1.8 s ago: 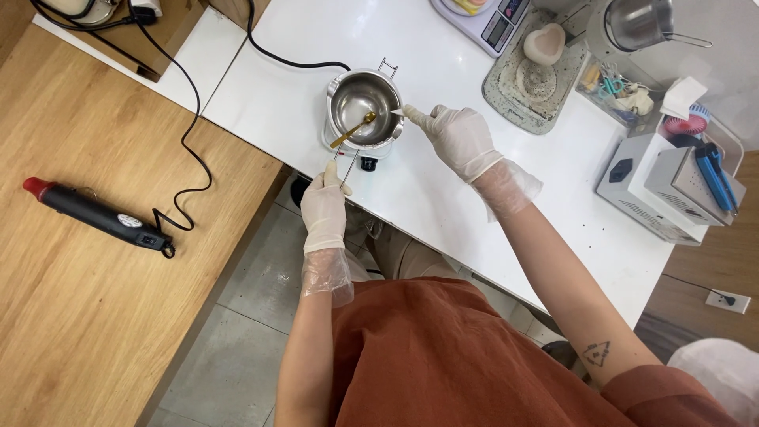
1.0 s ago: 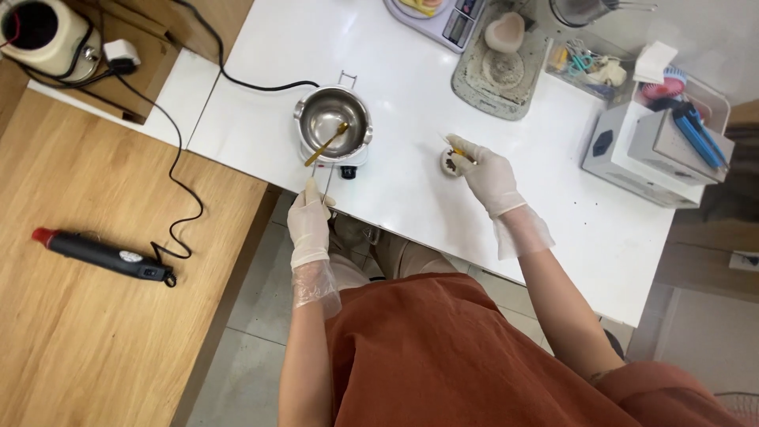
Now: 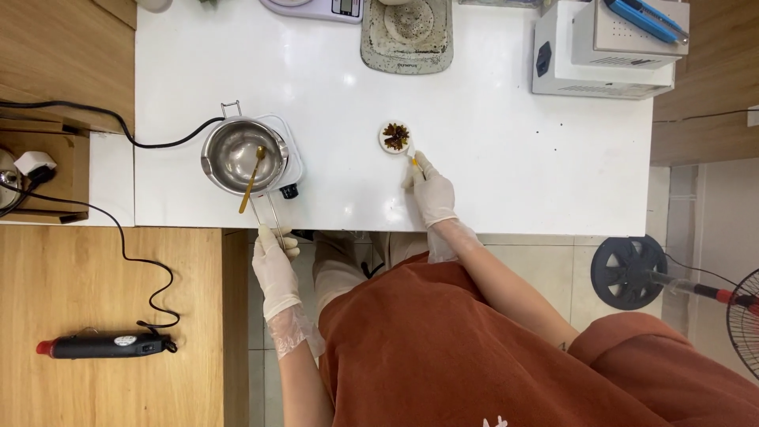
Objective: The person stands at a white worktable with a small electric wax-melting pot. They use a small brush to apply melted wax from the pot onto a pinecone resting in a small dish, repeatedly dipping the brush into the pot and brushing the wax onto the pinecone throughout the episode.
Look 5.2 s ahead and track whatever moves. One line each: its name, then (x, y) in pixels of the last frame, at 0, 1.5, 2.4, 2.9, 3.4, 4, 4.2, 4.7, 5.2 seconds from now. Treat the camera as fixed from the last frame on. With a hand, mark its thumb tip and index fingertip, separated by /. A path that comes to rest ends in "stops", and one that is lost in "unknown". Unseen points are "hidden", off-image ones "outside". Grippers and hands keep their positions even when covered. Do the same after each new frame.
steel melting pot with wire handle: (243, 158) (247, 161) (247, 160) (245, 159) (242, 162) (236, 187) (233, 187) (212, 186) (218, 179)
yellow-handled palette knife: (414, 163) (411, 161) (409, 161) (400, 156) (340, 164) (268, 199) (257, 185) (239, 172) (244, 173)
left hand: (261, 227)/(286, 231) (262, 230)/(288, 233) (262, 230)/(288, 234) (260, 229)/(286, 233) (256, 228)/(282, 228) (246, 240)/(273, 241) (229, 237)/(257, 245) (188, 222)/(207, 244) (191, 216)/(204, 234)
right hand: (415, 168)/(419, 154) (411, 169)/(416, 154) (409, 168)/(415, 153) (399, 165)/(404, 149) (343, 169)/(336, 159) (273, 192)/(253, 206) (261, 182)/(246, 191) (250, 183)/(236, 170) (257, 182)/(240, 174)

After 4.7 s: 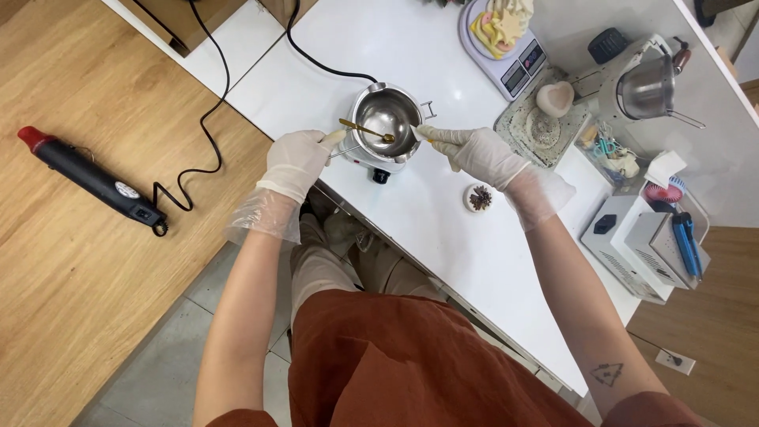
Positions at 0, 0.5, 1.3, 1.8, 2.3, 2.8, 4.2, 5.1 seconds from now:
steel melting pot with wire handle: (385, 125) (386, 123) (387, 122) (389, 123) (395, 122) (389, 121) (384, 117) (401, 118)
yellow-handled palette knife: (428, 134) (420, 137) (426, 147) (445, 175) (516, 215) (471, 196) (435, 200) (502, 231)
left hand: (344, 133)/(326, 160) (343, 130)/(321, 149) (346, 128)/(322, 148) (347, 130)/(323, 157) (358, 153)/(345, 185) (359, 160)/(376, 192) (371, 167)/(389, 195) (400, 185)/(400, 190)
right hand: (433, 149)/(422, 130) (426, 151)/(413, 135) (436, 163)/(431, 152) (448, 187)/(437, 169) (527, 211)/(511, 224) (475, 208)/(460, 196) (440, 209)/(432, 195) (501, 235)/(499, 227)

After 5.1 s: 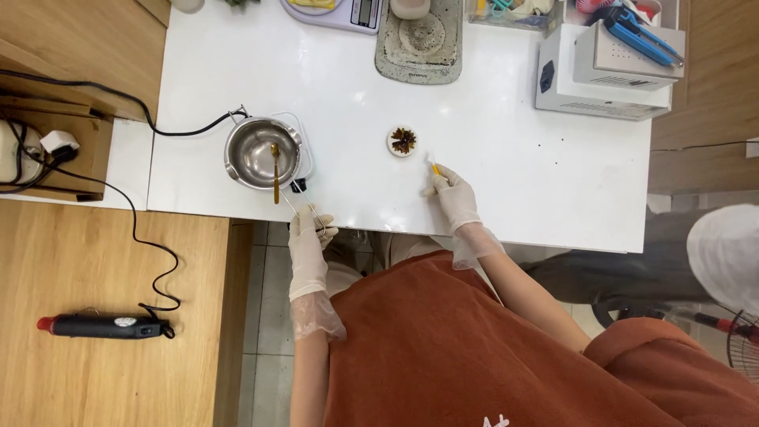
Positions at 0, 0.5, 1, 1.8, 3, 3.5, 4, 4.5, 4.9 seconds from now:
yellow-handled palette knife: (435, 170) (430, 162) (427, 163) (425, 164) (420, 162) (418, 161) (408, 157) (362, 158) (326, 167)
right hand: (435, 176)/(434, 166) (431, 168)/(429, 161) (427, 172)/(428, 163) (424, 171)/(426, 164) (419, 170)/(422, 162) (416, 169)/(420, 161) (408, 166)/(410, 157) (367, 160)/(350, 162) (332, 168)/(313, 175)

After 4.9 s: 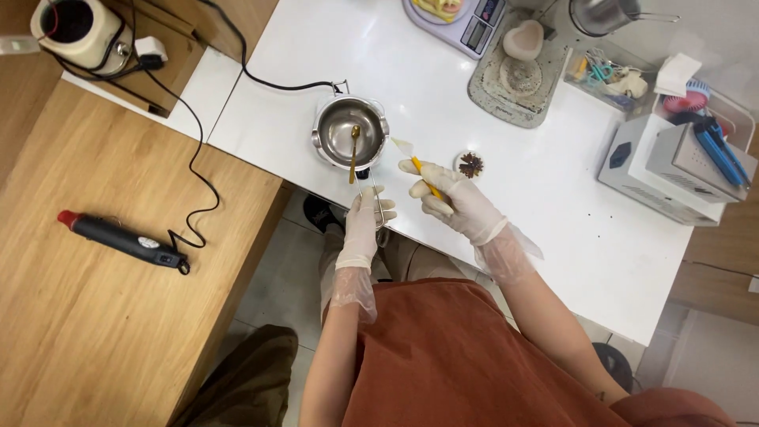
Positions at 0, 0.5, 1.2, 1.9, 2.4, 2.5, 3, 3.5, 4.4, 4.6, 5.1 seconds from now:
yellow-handled palette knife: (419, 166) (373, 163) (377, 168) (415, 198) (421, 213) (424, 212) (418, 207) (410, 187) (375, 162) (376, 164) (399, 204)
left hand: (366, 189)/(380, 189) (358, 182)/(383, 188) (355, 181)/(382, 191) (348, 186)/(372, 197) (334, 197)/(354, 205) (332, 199)/(353, 208) (334, 201)/(354, 209) (335, 204)/(356, 208) (351, 193)/(375, 203) stops
right hand: (426, 169)/(402, 169) (393, 179)/(375, 153) (406, 189)/(379, 157) (417, 208)/(413, 195) (430, 213)/(407, 219) (433, 214)/(409, 220) (425, 216)/(414, 206) (416, 195)/(410, 185) (403, 194)/(377, 151) (405, 196)/(378, 153) (403, 211)/(395, 198)

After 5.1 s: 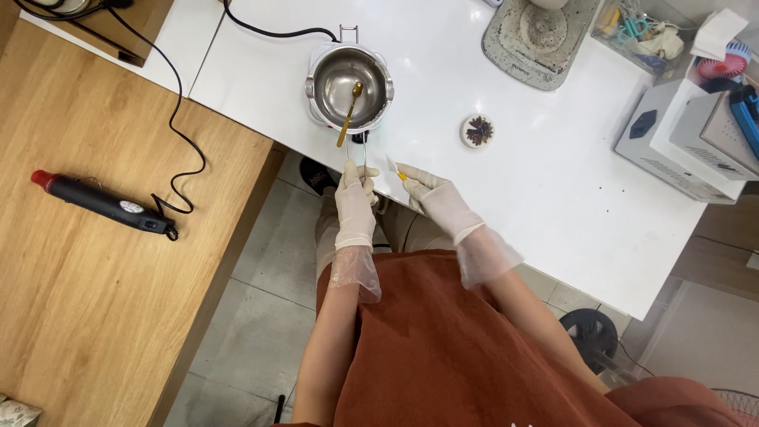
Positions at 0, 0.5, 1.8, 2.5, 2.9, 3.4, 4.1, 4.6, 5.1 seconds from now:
yellow-handled palette knife: (401, 176) (411, 163) (384, 141) (431, 125) (392, 72) (395, 86) (409, 88) (431, 91) (390, 98)
left hand: (348, 162)/(373, 173) (347, 162)/(372, 176) (348, 161)/(370, 173) (344, 154)/(364, 164) (341, 146)/(365, 167) (334, 141)/(357, 168) (337, 138)/(357, 168) (332, 139)/(348, 171) (324, 139)/(336, 174)
right hand: (406, 183)/(397, 168) (414, 170)/(405, 158) (399, 156)/(383, 132) (433, 135)/(425, 123) (405, 85)/(386, 65) (413, 95)/(389, 78) (433, 96)/(403, 78) (433, 98)/(428, 73) (407, 117)/(380, 92)

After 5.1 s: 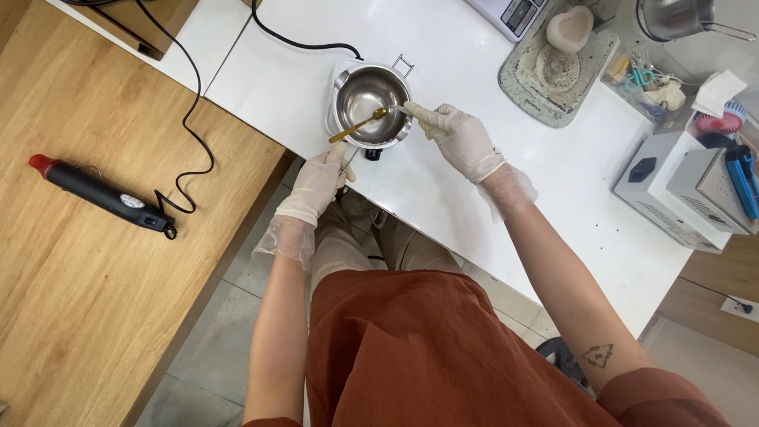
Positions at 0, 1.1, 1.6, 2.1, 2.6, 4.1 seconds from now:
steel melting pot with wire handle: (371, 107) (374, 104) (375, 104) (369, 102) (354, 95) (360, 108)
yellow-handled palette knife: (413, 111) (419, 115) (425, 120) (453, 126) (501, 158) (408, 110)
right hand: (427, 131)/(404, 104) (444, 133)/(414, 107) (452, 137)/(420, 113) (466, 148)/(449, 121) (500, 173)/(484, 141) (428, 127)/(403, 108)

